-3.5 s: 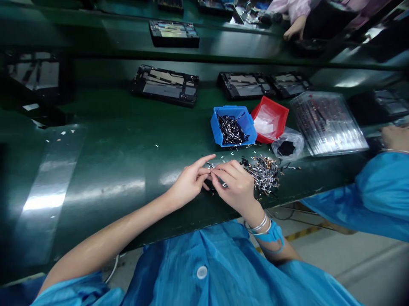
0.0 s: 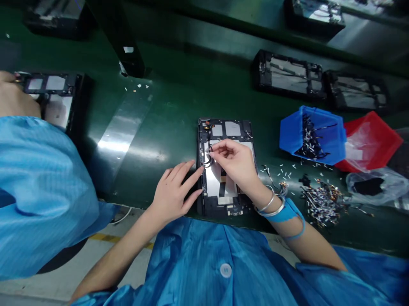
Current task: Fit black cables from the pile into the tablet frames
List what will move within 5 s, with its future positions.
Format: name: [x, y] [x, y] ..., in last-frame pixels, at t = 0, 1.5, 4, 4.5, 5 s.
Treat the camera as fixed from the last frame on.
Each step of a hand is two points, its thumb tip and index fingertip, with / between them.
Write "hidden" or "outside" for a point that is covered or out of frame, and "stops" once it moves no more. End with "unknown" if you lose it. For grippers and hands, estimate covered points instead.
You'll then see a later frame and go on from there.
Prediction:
black tablet frame with silver panels: [289, 75] [289, 75] [346, 41] [326, 64] [289, 103]
black tablet frame with silver panels: [357, 92] [357, 92] [357, 92] [403, 73] hidden
thin black cable: hidden hidden hidden [358, 182] [347, 168]
left hand: [199, 188]/[203, 169] [207, 189]/[209, 163] [287, 42]/[290, 39] [295, 52]/[281, 57] unknown
right hand: [210, 154]/[210, 151] [228, 154]/[221, 141] [303, 180]/[287, 177] [366, 189]/[357, 182] [353, 166]/[336, 163]

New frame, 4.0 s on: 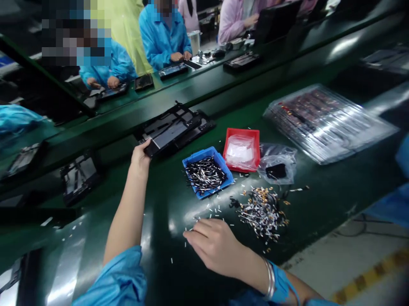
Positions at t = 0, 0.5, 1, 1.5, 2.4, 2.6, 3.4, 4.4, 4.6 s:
black tablet frame with silver panels: [169, 129] [183, 129] [169, 172] [144, 249] [175, 258] stops
black tablet frame with silver panels: [195, 128] [186, 135] hidden hidden hidden hidden hidden hidden hidden
thin black cable: hidden [241, 198] [233, 187] [222, 189] [182, 255] [183, 245] [191, 212] [177, 234] [156, 245]
left hand: [150, 140]/[151, 137] [164, 134]/[163, 136] unknown
right hand: [193, 236]/[187, 238] [248, 200]/[240, 198] [232, 186]/[228, 186] [225, 188]/[223, 188] [188, 248]/[181, 251] [188, 243]/[176, 245] [199, 208]/[194, 209] [180, 230]/[178, 233] [160, 241]/[162, 244]

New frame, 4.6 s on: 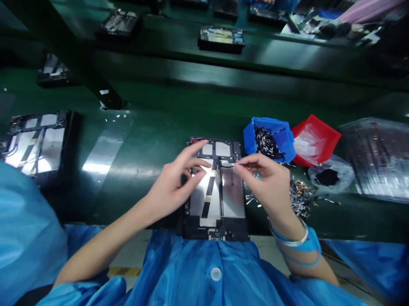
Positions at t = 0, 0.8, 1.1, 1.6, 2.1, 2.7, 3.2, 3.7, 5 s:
black tablet frame with silver panels: [215, 189] [215, 189] [215, 189] [215, 189] [215, 189] [208, 189] [180, 103] [185, 77] [145, 75]
thin black cable: [226, 166] [195, 178] [196, 177] [197, 171] [197, 171] [200, 168] [191, 86] [188, 66] hidden
thin black cable: hidden hidden hidden hidden hidden hidden [295, 164] [284, 161] [271, 167]
left hand: [208, 174]/[211, 145] [182, 202]/[189, 187] [184, 199]/[189, 187] [192, 210]/[196, 185] [192, 211]/[197, 183] [190, 215]/[187, 188] [172, 111]/[172, 94] [190, 78]/[184, 69] [275, 172]/[268, 172]
right hand: [235, 164]/[235, 168] [194, 173]/[203, 176] [198, 167]/[201, 170] [207, 173]/[202, 172] [207, 169]/[200, 162] [238, 197]/[236, 178] [299, 166]/[291, 158] [289, 161]/[281, 159] [281, 166]/[270, 163]

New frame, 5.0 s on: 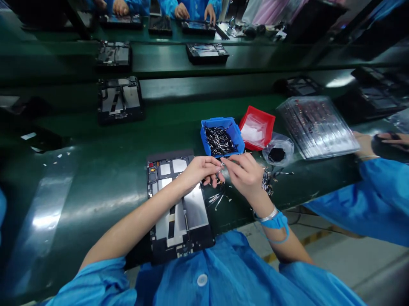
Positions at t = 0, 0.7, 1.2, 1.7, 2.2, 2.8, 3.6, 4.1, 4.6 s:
thin black cable: [222, 165] [220, 161] [218, 161] [218, 157] [168, 191] [155, 201] [157, 195] [157, 192] [156, 195]
left hand: [225, 168]/[222, 170] [217, 163]/[221, 157] [216, 167]/[225, 154] [217, 165]/[221, 150] [129, 207]/[132, 192] [146, 229]/[151, 213] [160, 229]/[159, 205] [160, 229]/[160, 205] [154, 232]/[144, 204]
right hand: [229, 162]/[220, 162] [245, 144]/[241, 142] [222, 162]/[217, 165] [226, 160]/[216, 156] [169, 186]/[170, 180] [153, 195]/[155, 190] [158, 187]/[160, 188] [164, 188]/[159, 181] [186, 198]/[182, 184]

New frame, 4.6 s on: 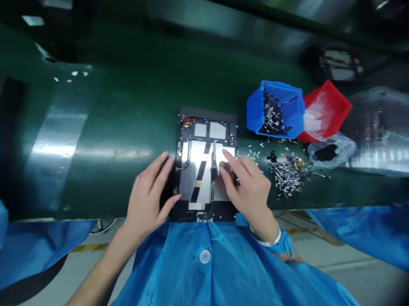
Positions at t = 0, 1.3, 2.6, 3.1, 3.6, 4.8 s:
black tablet frame with silver panels: [204, 167] [178, 19] [181, 46] stops
thin black cable: [189, 155] [164, 1] hidden hidden hidden hidden
left hand: [180, 192]/[177, 161] [163, 33]/[158, 5] [244, 199]/[251, 177] [243, 202]/[250, 176] [244, 203]/[251, 177] [247, 199]/[249, 175]
right hand: [223, 168]/[221, 151] [277, 155]/[270, 157] [272, 160]/[268, 161] [260, 165]/[256, 167] [258, 172]/[253, 165] [270, 162]/[270, 170]

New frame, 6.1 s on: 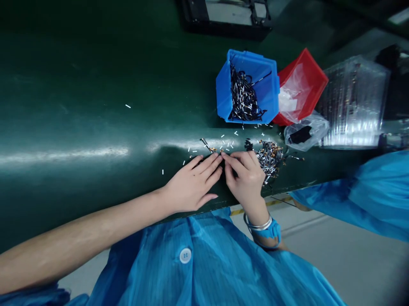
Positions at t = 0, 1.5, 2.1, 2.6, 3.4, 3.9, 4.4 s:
black tablet frame with silver panels: [227, 14] [227, 14] [227, 14] [227, 14] [227, 14] outside hidden
thin black cable: [221, 156] [244, 150] [241, 138] [239, 141] [236, 129] [276, 107] [276, 109]
left hand: [218, 195]/[222, 168] [247, 156]/[246, 160] [246, 142]/[238, 145] [245, 149]/[249, 146] [237, 147]/[235, 149] outside unknown
right hand: [229, 160]/[219, 156] [250, 156]/[241, 152] [320, 109]/[316, 99] [248, 145]/[239, 142] [258, 131]/[240, 121] [273, 117]/[278, 99] [275, 116]/[273, 105]

